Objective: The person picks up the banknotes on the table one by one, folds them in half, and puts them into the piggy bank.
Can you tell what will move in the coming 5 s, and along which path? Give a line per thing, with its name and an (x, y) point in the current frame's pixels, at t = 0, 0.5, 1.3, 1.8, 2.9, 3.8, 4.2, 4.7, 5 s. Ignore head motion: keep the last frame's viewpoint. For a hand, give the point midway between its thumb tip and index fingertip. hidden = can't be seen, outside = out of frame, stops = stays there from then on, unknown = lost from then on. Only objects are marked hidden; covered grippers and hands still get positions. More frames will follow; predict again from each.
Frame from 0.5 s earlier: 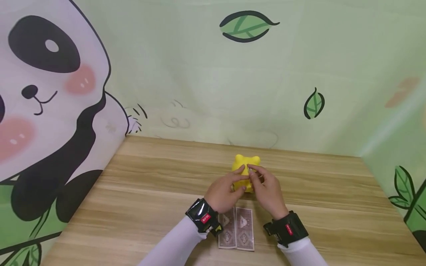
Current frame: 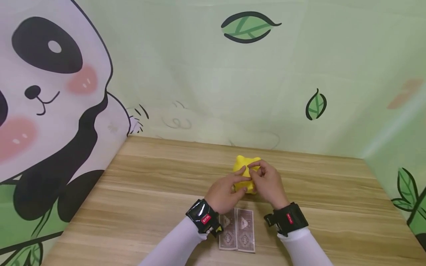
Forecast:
left hand: (245, 180) (245, 180) (245, 180) (244, 179) (232, 180) (214, 205) (219, 206) (222, 209) (219, 207)
right hand: (243, 166) (244, 166) (245, 164) (245, 165) (247, 181) (234, 207) stops

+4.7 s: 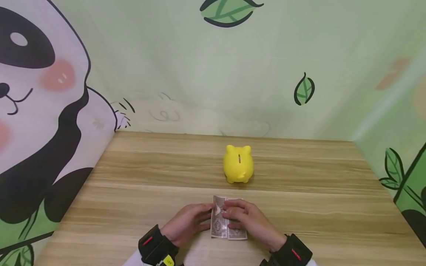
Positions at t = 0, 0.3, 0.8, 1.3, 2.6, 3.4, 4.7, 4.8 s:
purple-brown banknote: (219, 216) (217, 215) (216, 192) (237, 173) (239, 166) stops
left hand: (212, 200) (210, 198) (208, 182) (227, 164) (230, 158) (229, 155) (231, 159) (231, 159)
right hand: (223, 201) (224, 200) (225, 196) (236, 172) (238, 157) (239, 155) (237, 161) (237, 161)

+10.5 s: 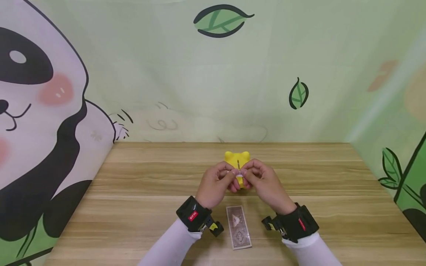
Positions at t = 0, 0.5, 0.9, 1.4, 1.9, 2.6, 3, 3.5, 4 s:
purple-brown banknote: (239, 174) (240, 173) (239, 174) (238, 174) (238, 173) (250, 161) (253, 161) (246, 165) (243, 166)
right hand: (237, 169) (240, 168) (238, 170) (236, 171) (237, 170) (249, 159) (249, 157) (243, 162) (236, 161)

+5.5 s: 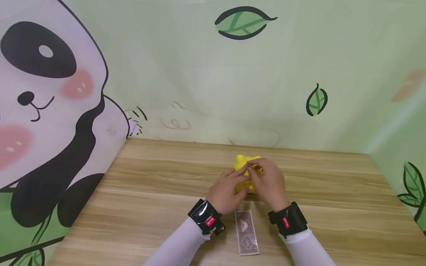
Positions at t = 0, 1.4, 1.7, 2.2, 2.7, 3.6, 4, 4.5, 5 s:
left hand: (246, 177) (246, 177) (246, 178) (245, 182) (245, 182) (245, 182) (234, 183) (224, 200) (228, 202)
right hand: (243, 163) (246, 168) (246, 165) (245, 165) (245, 165) (247, 165) (254, 172) (255, 201) (251, 207)

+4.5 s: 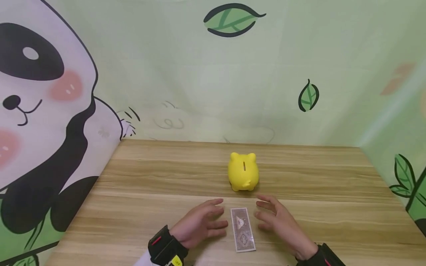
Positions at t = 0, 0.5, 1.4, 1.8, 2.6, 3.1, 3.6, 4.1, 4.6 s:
purple-brown banknote: (243, 229) (241, 229) (241, 222) (242, 201) (242, 218) (242, 218) (241, 218) (239, 219) (250, 213)
left hand: (219, 198) (223, 200) (229, 199) (231, 184) (236, 190) (240, 196) (241, 198) (243, 203) (243, 199)
right hand: (250, 198) (247, 204) (249, 200) (246, 193) (244, 185) (247, 194) (246, 196) (245, 197) (246, 185)

